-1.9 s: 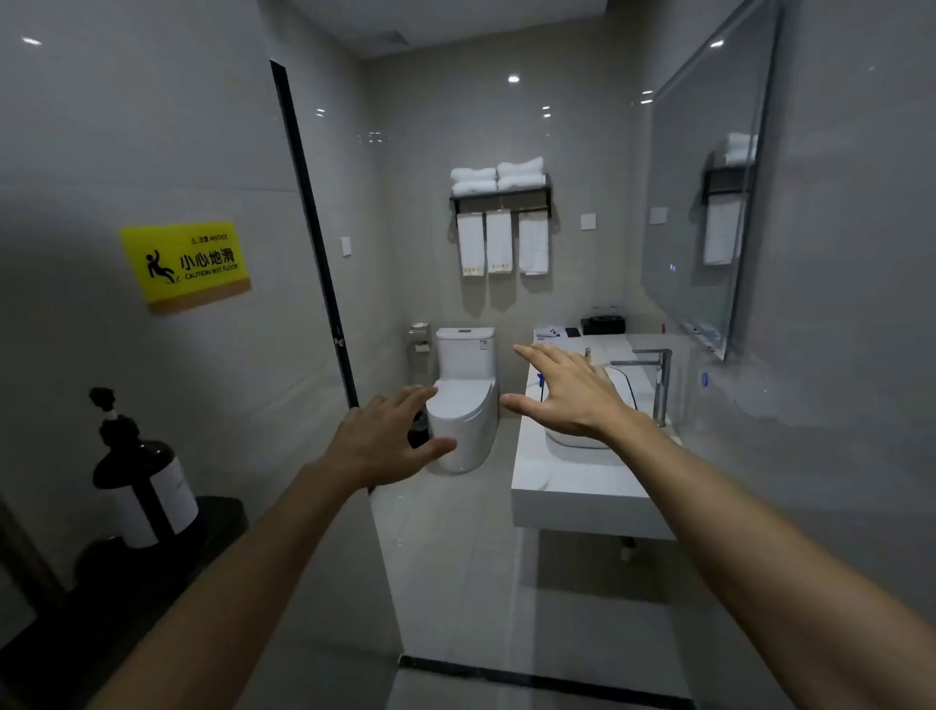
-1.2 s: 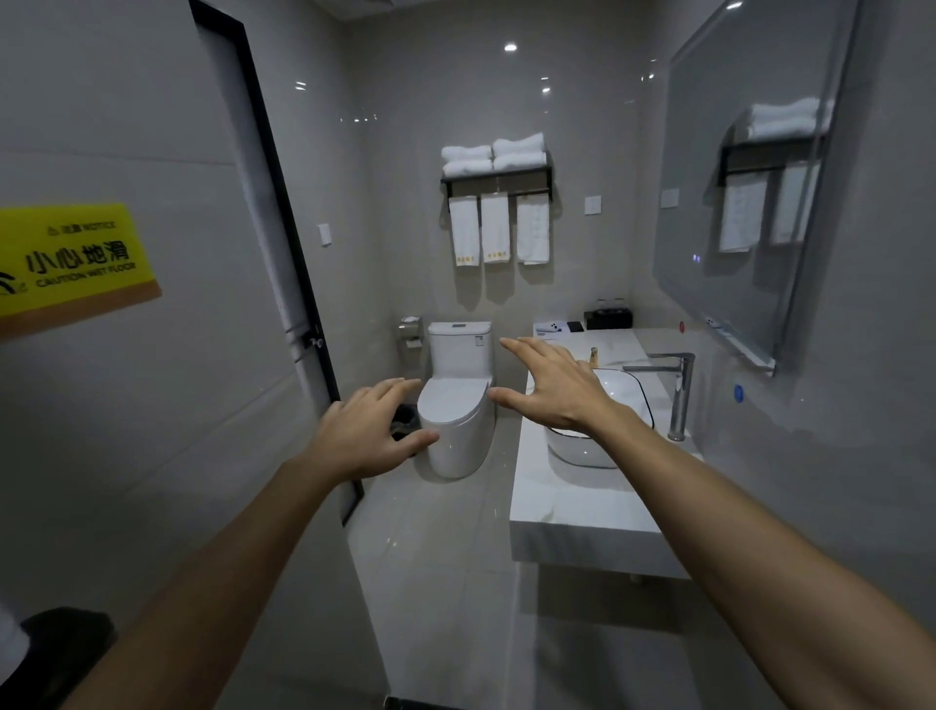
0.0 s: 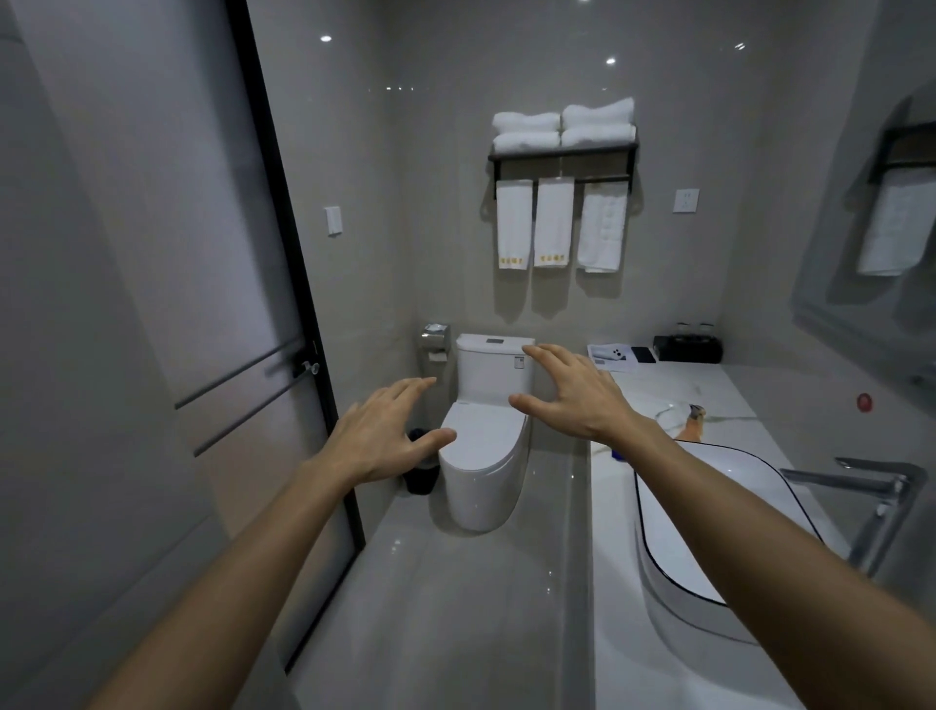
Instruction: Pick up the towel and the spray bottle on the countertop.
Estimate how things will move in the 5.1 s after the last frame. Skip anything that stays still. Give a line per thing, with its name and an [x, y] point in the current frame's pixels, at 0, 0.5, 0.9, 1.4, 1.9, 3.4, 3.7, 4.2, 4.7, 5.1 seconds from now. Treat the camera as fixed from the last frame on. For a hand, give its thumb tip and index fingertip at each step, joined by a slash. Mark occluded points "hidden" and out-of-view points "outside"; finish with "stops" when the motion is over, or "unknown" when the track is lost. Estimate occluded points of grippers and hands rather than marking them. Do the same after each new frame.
left hand: [451, 427]/[435, 371] [441, 369]/[429, 336] [440, 324]/[428, 303] [446, 310]/[440, 295] [495, 309]/[496, 294] [661, 412]/[671, 420] [659, 433]/[671, 442] [649, 423]/[653, 428] [609, 424]/[614, 429] [619, 432]/[636, 437]
right hand: [513, 392]/[525, 340] [485, 349]/[497, 316] [472, 311]/[480, 286] [477, 307]/[486, 289] [527, 308]/[542, 294] [666, 431]/[678, 439] [667, 455]/[678, 464] [661, 440]/[662, 444] [616, 437]/[620, 445] [625, 446]/[641, 452]

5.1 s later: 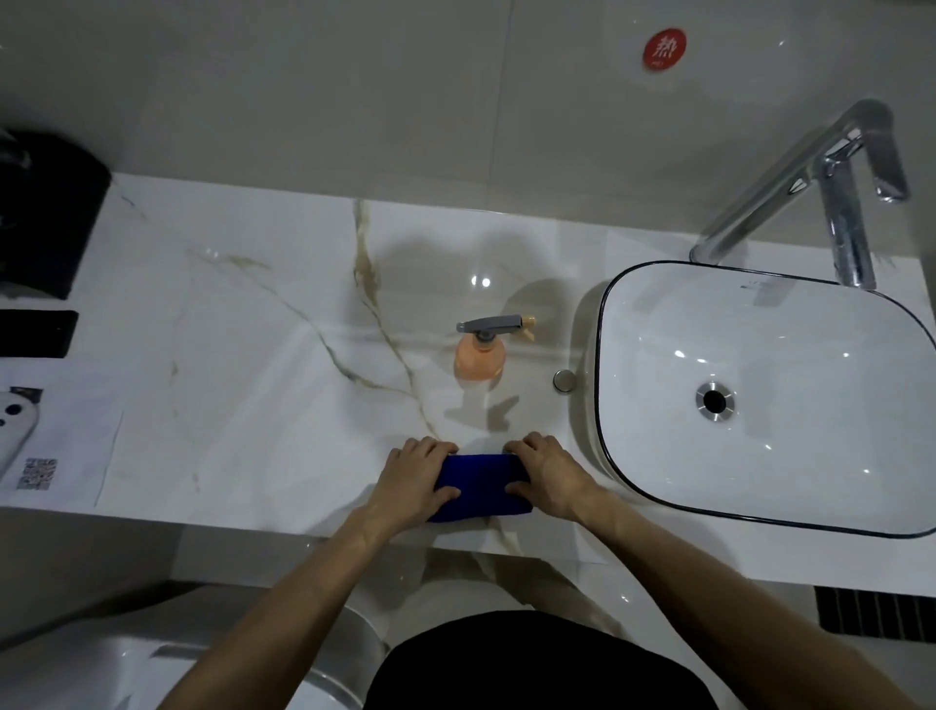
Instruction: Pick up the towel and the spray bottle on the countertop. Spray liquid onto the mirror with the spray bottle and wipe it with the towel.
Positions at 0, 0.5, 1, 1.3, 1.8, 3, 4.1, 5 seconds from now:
blue towel: [480, 486] [470, 438] [514, 394] [530, 387] [593, 363] outside hidden hidden
orange spray bottle: [481, 351] [481, 351] [481, 351] [481, 351] [489, 345] outside hidden hidden
left hand: [459, 488]/[453, 447] [457, 445]/[447, 432] [522, 395]/[501, 374] [504, 405]/[505, 405] [487, 339]/[502, 329] unknown
right hand: [509, 483]/[504, 447] [504, 419]/[508, 400] [546, 357]/[479, 379] [568, 324]/[526, 345] [647, 295]/[603, 312] outside unknown

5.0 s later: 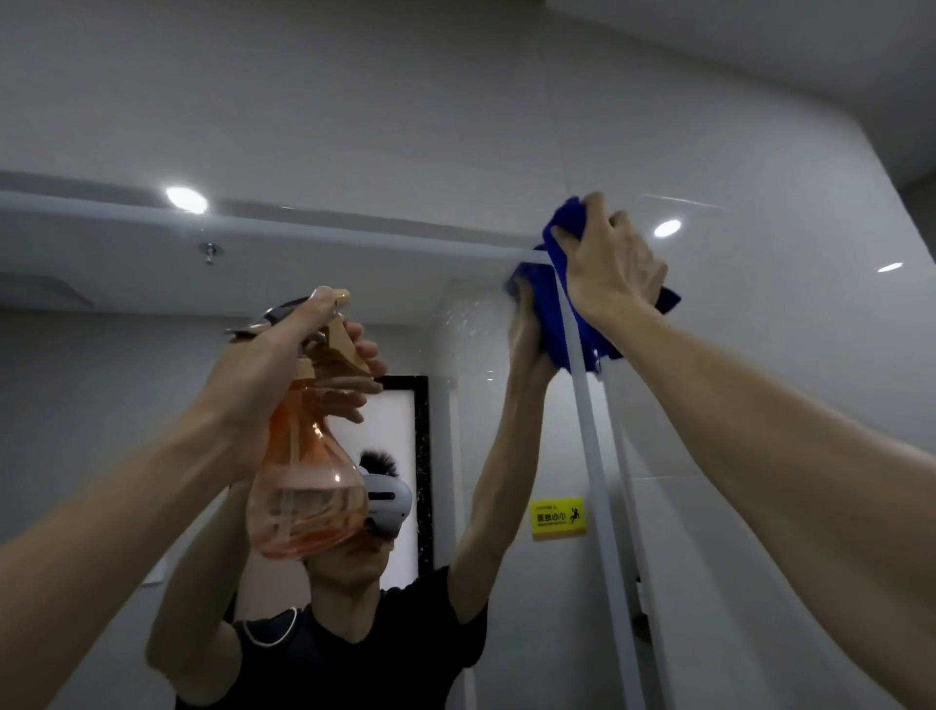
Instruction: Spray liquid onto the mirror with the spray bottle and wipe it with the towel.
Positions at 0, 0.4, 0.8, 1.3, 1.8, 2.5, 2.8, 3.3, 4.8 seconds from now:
blue towel: [592, 285] [529, 310] [529, 343] [516, 296] [574, 393] [554, 395] [545, 287] [494, 390] [363, 410]
orange spray bottle: [304, 447] [278, 449] [311, 446] [312, 428] [295, 448] [288, 434] [276, 461] [177, 520] outside
left hand: [343, 294]/[367, 336] [321, 298]/[349, 338] [357, 295]/[383, 335] [362, 286]/[386, 325] [344, 297]/[374, 334] [338, 292]/[364, 329] [328, 315]/[353, 350] [251, 344]/[279, 395] outside/[40, 374]
right hand: [566, 224]/[587, 214] [520, 278]/[522, 244] [523, 333]/[517, 305] [500, 264]/[525, 219] [556, 396]/[569, 337] [541, 396]/[534, 349] [509, 246]/[518, 212] [457, 372]/[474, 308] [319, 409]/[315, 350]

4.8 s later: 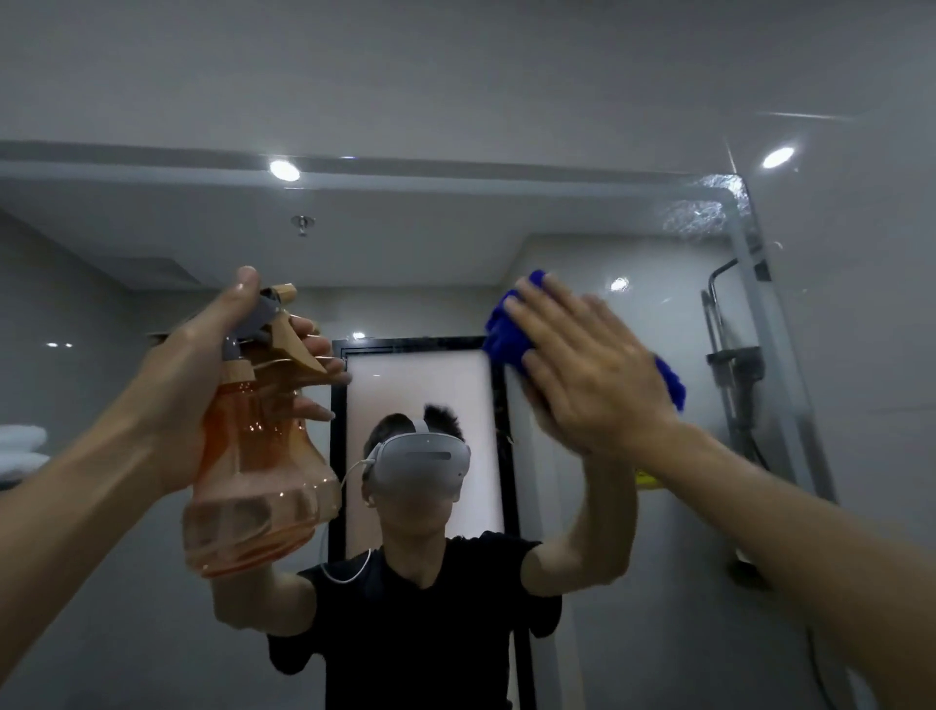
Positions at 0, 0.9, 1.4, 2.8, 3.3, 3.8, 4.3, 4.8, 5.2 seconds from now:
blue towel: [570, 351] [543, 328] [432, 247] [450, 376] [325, 225] [217, 408] [203, 224] [286, 324] [185, 244]
orange spray bottle: [247, 449] [175, 453] [173, 467] outside outside outside outside outside outside
left hand: [262, 270]/[316, 326] [192, 259]/[263, 320] [189, 283]/[258, 339] outside outside outside outside outside outside
right hand: [529, 351]/[518, 297] [499, 328]/[492, 273] [381, 227]/[382, 168] [395, 373]/[396, 309] [272, 179]/[294, 128] [190, 433]/[159, 372] [133, 193]/[143, 134] [231, 310]/[251, 249] [104, 207]/[123, 145]

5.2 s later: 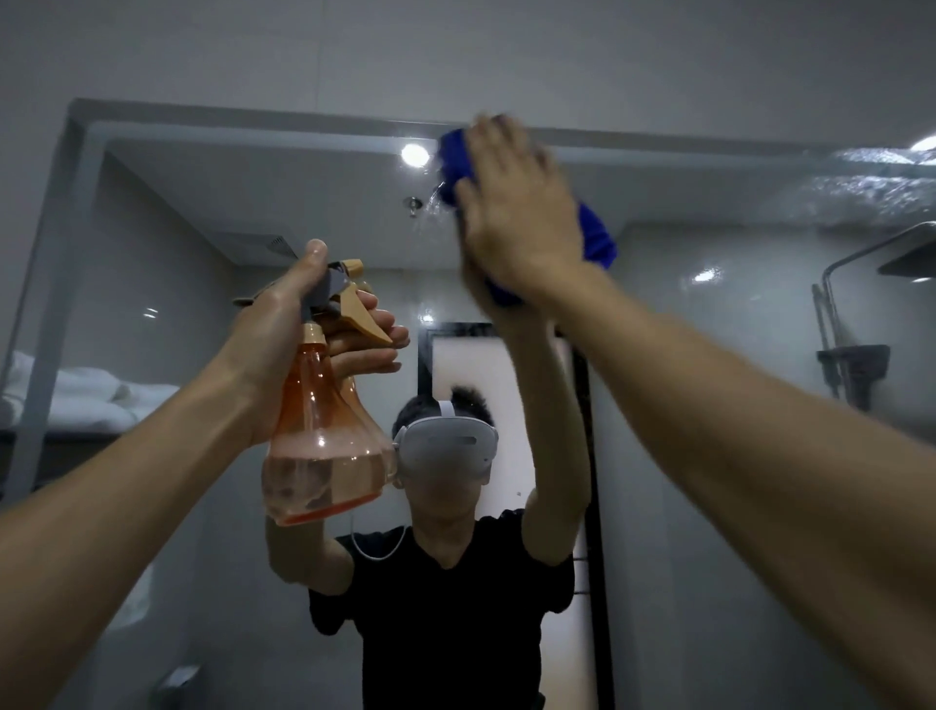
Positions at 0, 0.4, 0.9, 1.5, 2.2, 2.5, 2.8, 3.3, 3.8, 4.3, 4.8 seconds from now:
blue towel: [519, 215] [531, 355] [533, 348] [514, 284] [342, 345] [417, 180] [211, 300] [420, 193] [229, 298] [246, 343] [200, 142]
orange spray bottle: [320, 407] [291, 449] [58, 474] [29, 399] outside outside outside outside outside outside outside
left hand: [327, 242]/[380, 301] [308, 258]/[368, 325] [67, 215]/[171, 316] [12, 185]/[129, 270] outside/[29, 251] outside/[10, 245] outside outside outside outside outside
right hand: [470, 178]/[480, 120] [471, 349]/[471, 281] [468, 345]/[472, 277] [472, 244]/[502, 189] [291, 365]/[276, 297] [357, 137]/[382, 84] [126, 318]/[125, 246] [365, 145]/[397, 100] [151, 308]/[156, 241] [180, 349]/[179, 279] [115, 105]/[146, 56]

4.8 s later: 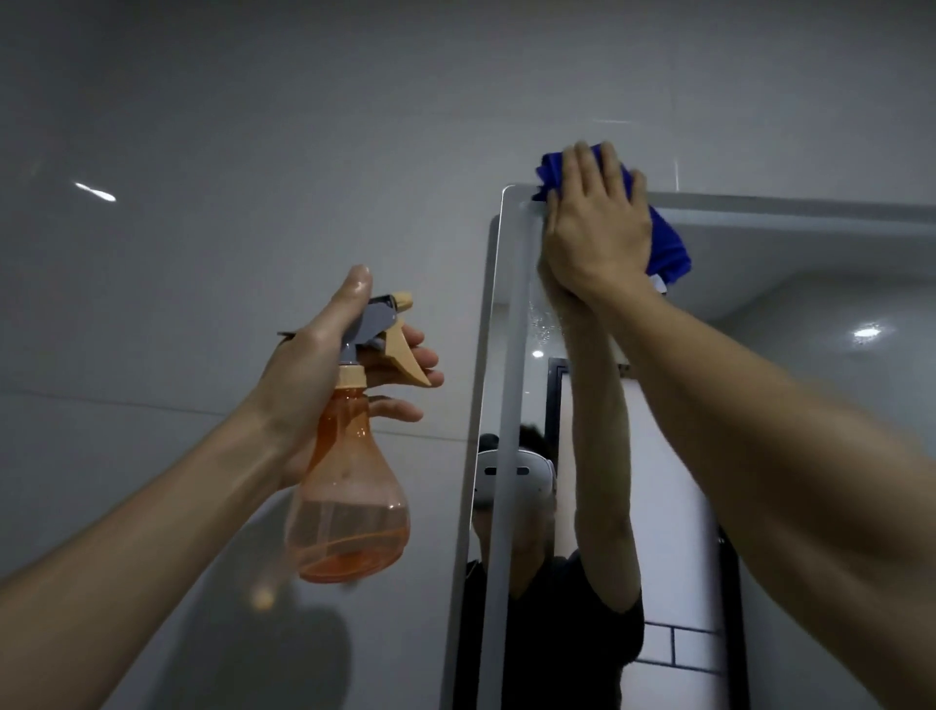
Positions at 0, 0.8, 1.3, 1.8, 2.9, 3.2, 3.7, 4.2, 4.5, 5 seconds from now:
blue towel: [608, 220] [636, 229] [643, 368] [561, 323] outside outside outside outside outside outside
orange spray bottle: [348, 455] [310, 449] [315, 463] [343, 464] outside outside outside outside outside outside
left hand: [366, 274]/[425, 343] [325, 254]/[395, 330] [349, 265]/[408, 344] [370, 273]/[426, 346] outside outside outside outside outside outside
right hand: [559, 192]/[577, 152] [579, 203]/[594, 163] [577, 382]/[569, 319] [500, 331]/[496, 273] outside outside outside outside outside outside

